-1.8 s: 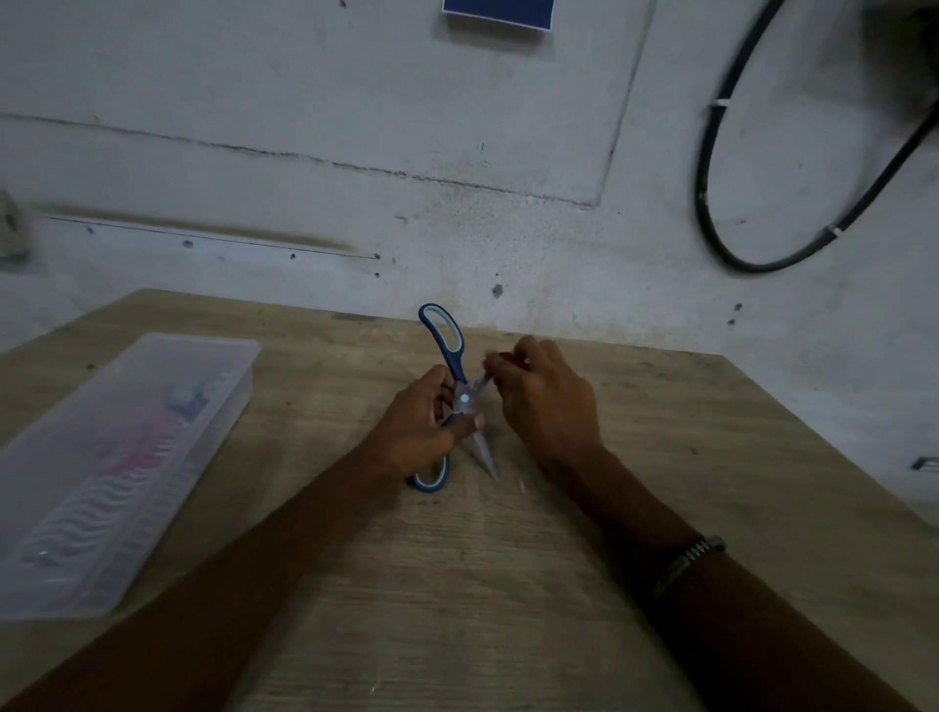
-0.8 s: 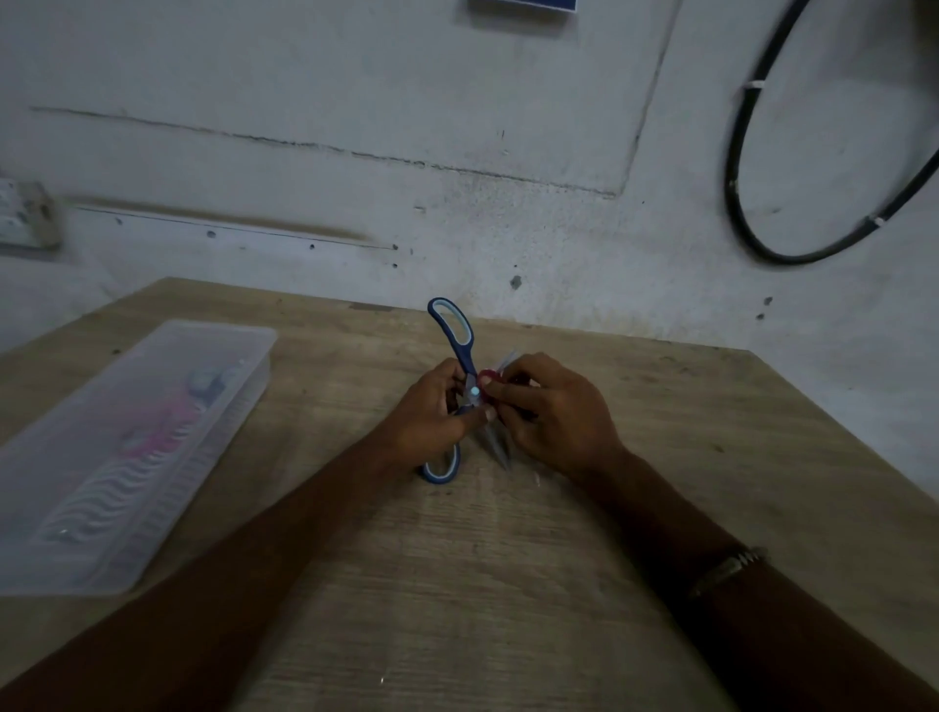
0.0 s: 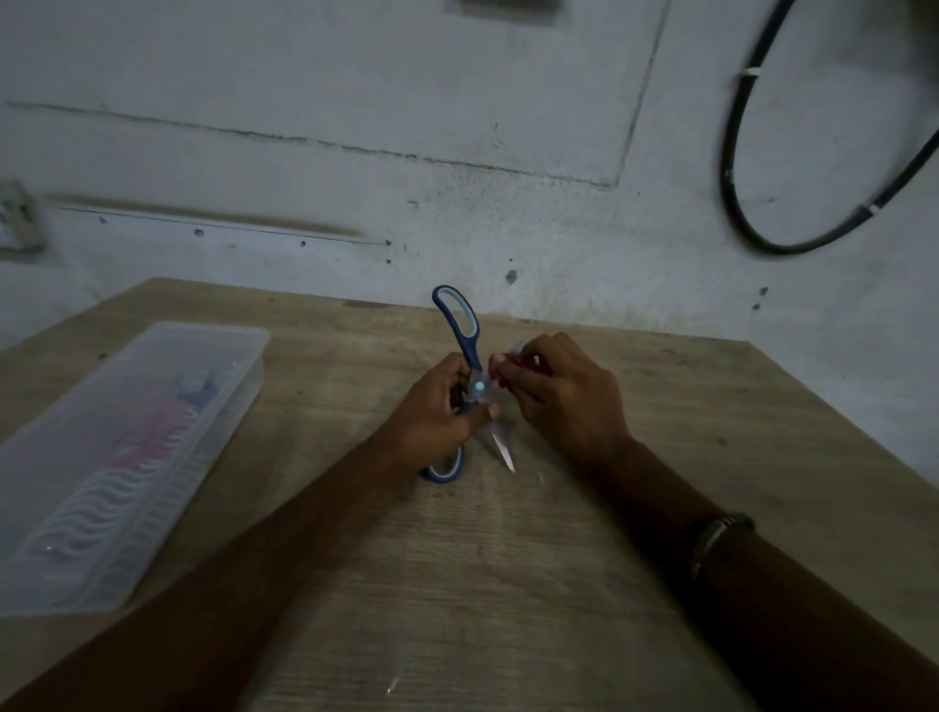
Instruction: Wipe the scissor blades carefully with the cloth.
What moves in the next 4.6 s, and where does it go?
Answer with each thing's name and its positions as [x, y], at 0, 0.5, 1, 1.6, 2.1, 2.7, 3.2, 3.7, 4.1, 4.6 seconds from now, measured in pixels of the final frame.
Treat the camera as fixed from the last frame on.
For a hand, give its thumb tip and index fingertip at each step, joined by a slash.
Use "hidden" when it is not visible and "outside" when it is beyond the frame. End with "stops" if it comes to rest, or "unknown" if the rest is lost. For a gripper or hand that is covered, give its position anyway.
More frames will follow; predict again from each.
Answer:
dark red cloth: [508, 367] [489, 382] [557, 387] [536, 415] [538, 433] [573, 458] [525, 404] [499, 386] [517, 383] [506, 378]
right hand: [512, 382]/[504, 362] [491, 387]/[486, 369] [551, 333]/[555, 311] [558, 378]/[533, 352] [520, 403]/[514, 385] [531, 423]/[545, 422] [504, 368]/[499, 349] [495, 390]/[490, 378] [510, 378]/[503, 365] [504, 383]/[500, 347]

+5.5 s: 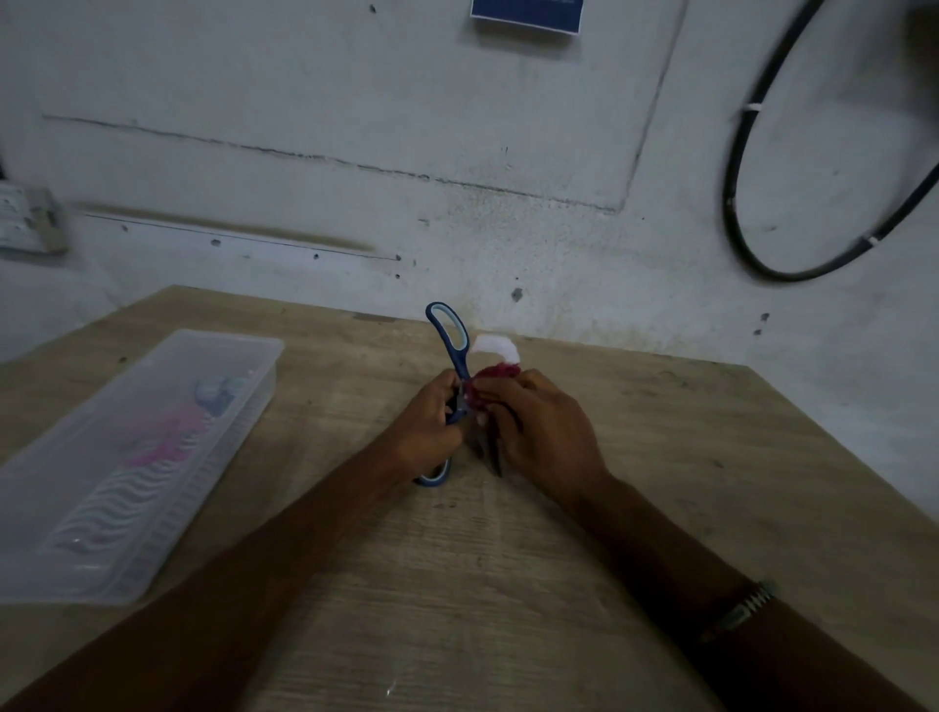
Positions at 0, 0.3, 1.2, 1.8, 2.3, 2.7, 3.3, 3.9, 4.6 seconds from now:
blue-handled scissors: [464, 395] [468, 394] [465, 396] [465, 398] [467, 396] [465, 398] [463, 370] [459, 384] [471, 384]
dark red cloth: [496, 391] [504, 379] [497, 386] [549, 395] [521, 394] [514, 387] [563, 404] [510, 438] [510, 438]
left hand: [479, 418]/[480, 393] [485, 411]/[483, 396] [483, 414]/[480, 393] [482, 411]/[478, 398] [480, 413]/[474, 398] [481, 415]/[475, 399] [476, 384]/[478, 375] [441, 400]/[481, 361] [459, 383]/[485, 342]
right hand: [494, 411]/[477, 385] [503, 399]/[489, 371] [496, 413]/[482, 385] [576, 356]/[572, 336] [511, 376]/[500, 355] [504, 374]/[495, 352] [602, 349]/[594, 333] [478, 404]/[466, 399] [486, 375]/[467, 381]

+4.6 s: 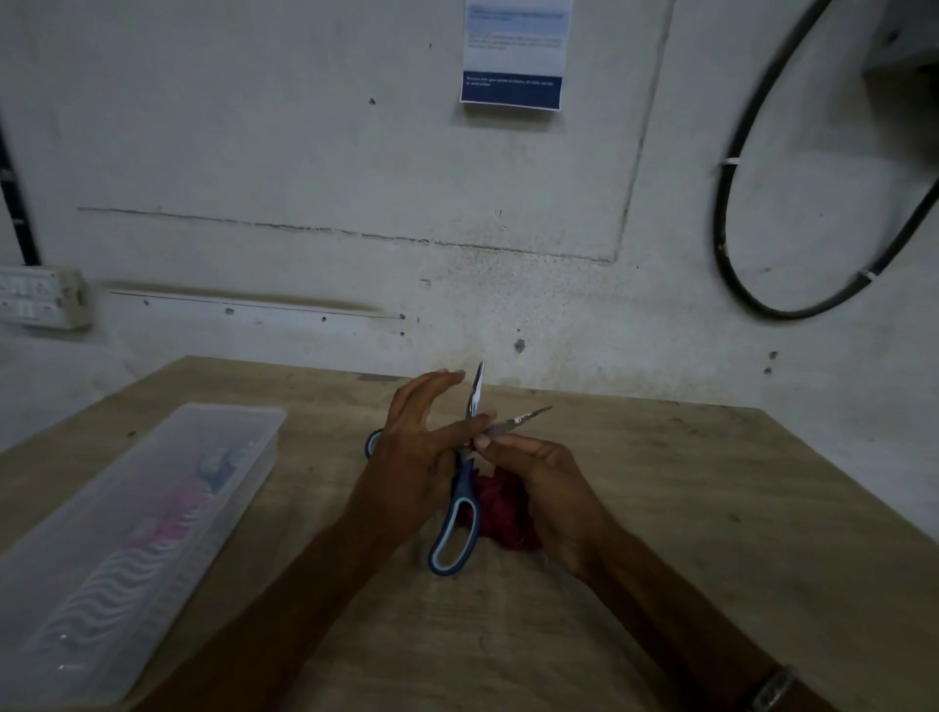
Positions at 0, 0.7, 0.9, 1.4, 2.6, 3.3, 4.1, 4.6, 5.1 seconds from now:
blue-handled scissors: [468, 446] [479, 422] [474, 424] [409, 407] [442, 428] [433, 424] [442, 426] [438, 432] [435, 431]
dark red cloth: [506, 509] [506, 509] [506, 509] [521, 461] [520, 477] [479, 485] [516, 466] [522, 480] [517, 478]
left hand: [458, 445]/[481, 402] [471, 413]/[488, 424] [480, 424]/[487, 429] [412, 405]/[418, 404] [449, 428]/[444, 429] [439, 425]/[430, 422] [439, 424]/[447, 418] [436, 431]/[446, 422] [438, 431]/[447, 423]
right hand: [482, 437]/[464, 444] [487, 425]/[472, 428] [486, 431]/[469, 431] [552, 396]/[541, 391] [523, 419]/[519, 406] [481, 454]/[481, 393] [477, 490]/[474, 398] [468, 514]/[461, 419] [472, 517]/[461, 419]

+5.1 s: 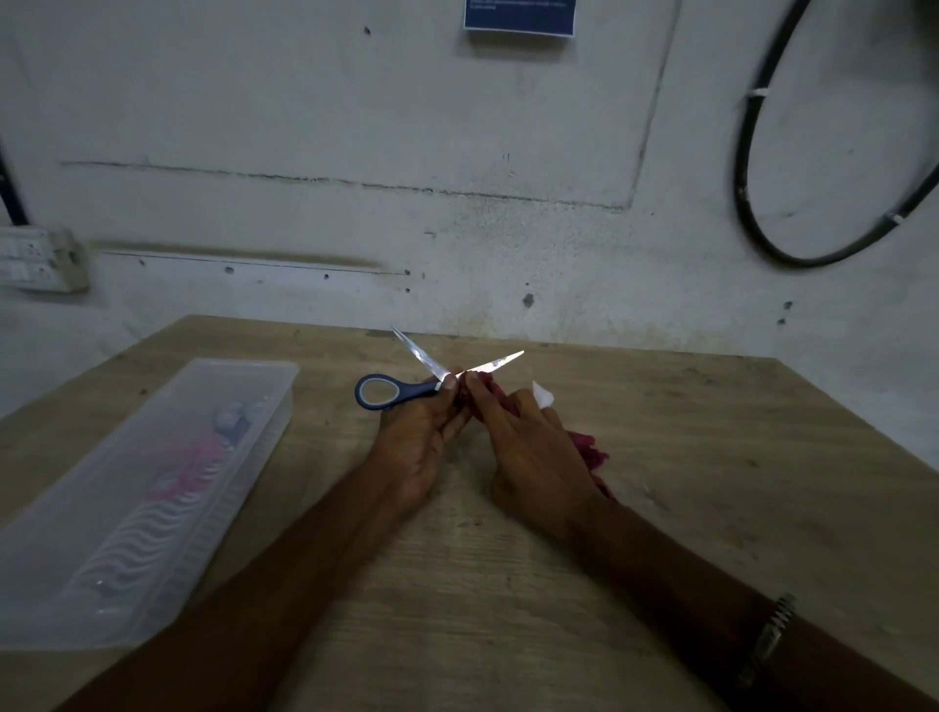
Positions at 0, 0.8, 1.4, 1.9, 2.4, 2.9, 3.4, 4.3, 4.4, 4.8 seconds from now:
dark red cloth: [543, 426] [556, 430] [546, 418] [545, 421] [544, 411] [545, 406] [555, 405] [559, 382] [540, 377] [543, 385]
right hand: [493, 467]/[480, 370] [493, 456]/[496, 359] [480, 445]/[484, 362] [483, 458]/[484, 361] [499, 457]/[491, 356] [510, 448]/[502, 348] [511, 444]/[502, 347] [524, 427]/[540, 329] [522, 438]/[523, 335] [511, 432]/[525, 342]

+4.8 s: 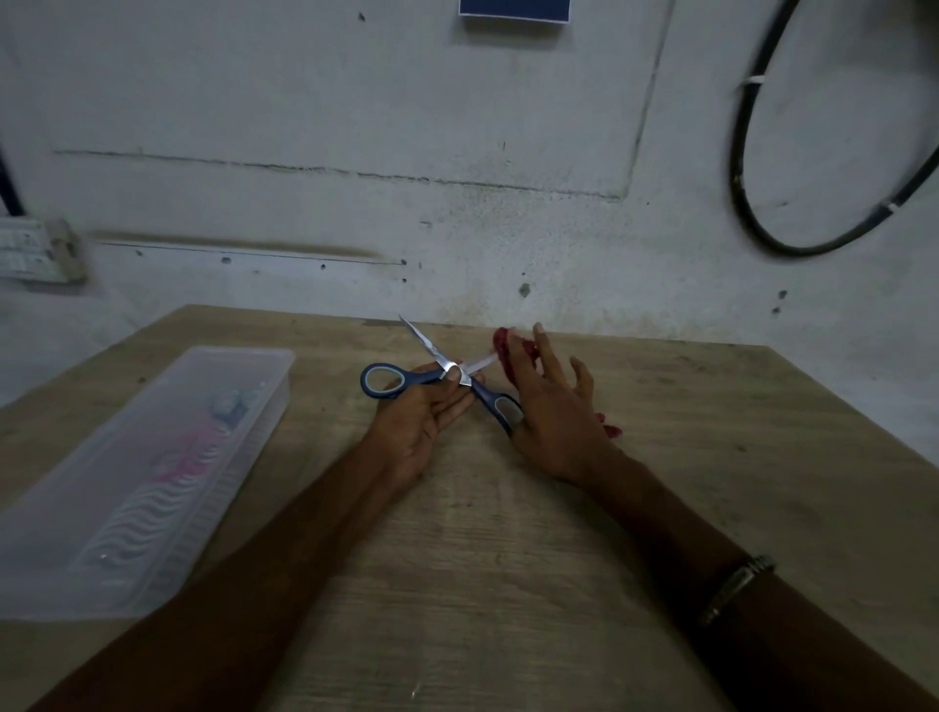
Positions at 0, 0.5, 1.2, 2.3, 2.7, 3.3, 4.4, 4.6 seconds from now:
dark red cloth: [534, 371] [512, 394] [514, 387] [518, 382] [517, 383] [487, 376] [513, 381] [491, 382]
right hand: [503, 418]/[516, 329] [488, 444]/[478, 339] [494, 447]/[481, 341] [490, 455]/[482, 344] [492, 450]/[478, 344] [502, 423]/[478, 341] [514, 418]/[500, 339] [506, 432]/[482, 344]

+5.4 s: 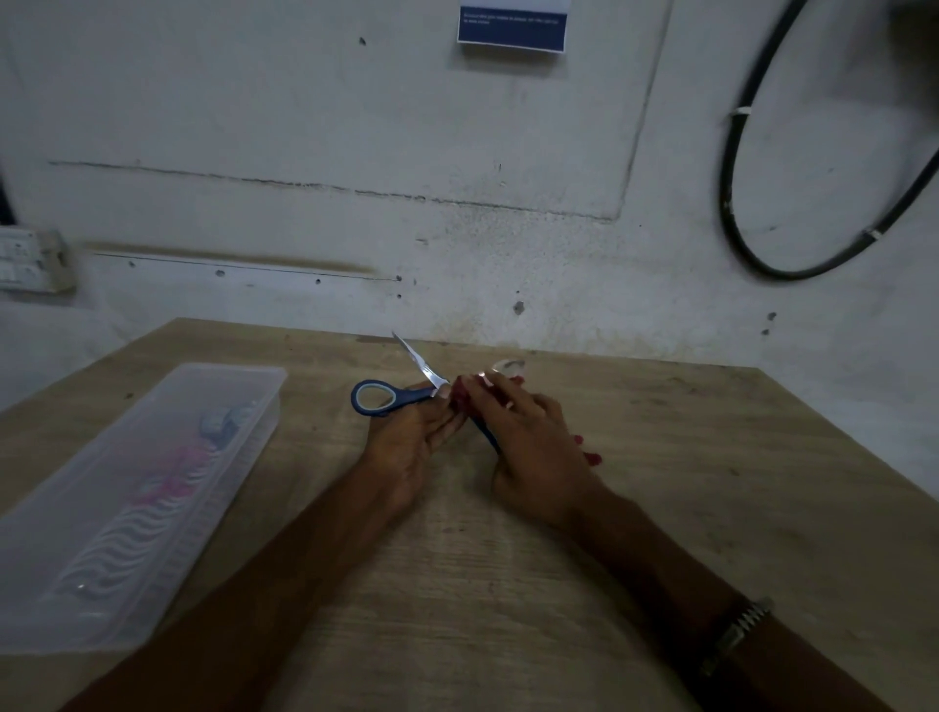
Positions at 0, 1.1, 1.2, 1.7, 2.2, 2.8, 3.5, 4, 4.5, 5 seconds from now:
blue-handled scissors: [445, 391] [448, 388] [449, 387] [446, 386] [447, 386] [430, 361] [445, 388] stops
dark red cloth: [503, 408] [534, 404] [510, 398] [505, 403] [506, 394] [507, 397] [483, 429] [489, 428] stops
left hand: [451, 394]/[457, 384] [453, 391]/[454, 384] [452, 390]/[455, 381] [452, 393]/[455, 383] [453, 389]/[455, 379] [426, 349]/[443, 359] [451, 390]/[462, 372] [458, 399]/[459, 378] [456, 407]/[458, 381] [455, 410]/[454, 391]
right hand: [489, 462]/[469, 371] [504, 430]/[519, 347] [497, 452]/[487, 357] [494, 461]/[478, 364] [498, 447]/[488, 356] [522, 415]/[518, 330] [485, 444]/[475, 357] [484, 451]/[471, 361] [477, 444]/[478, 355] [487, 441]/[487, 349]

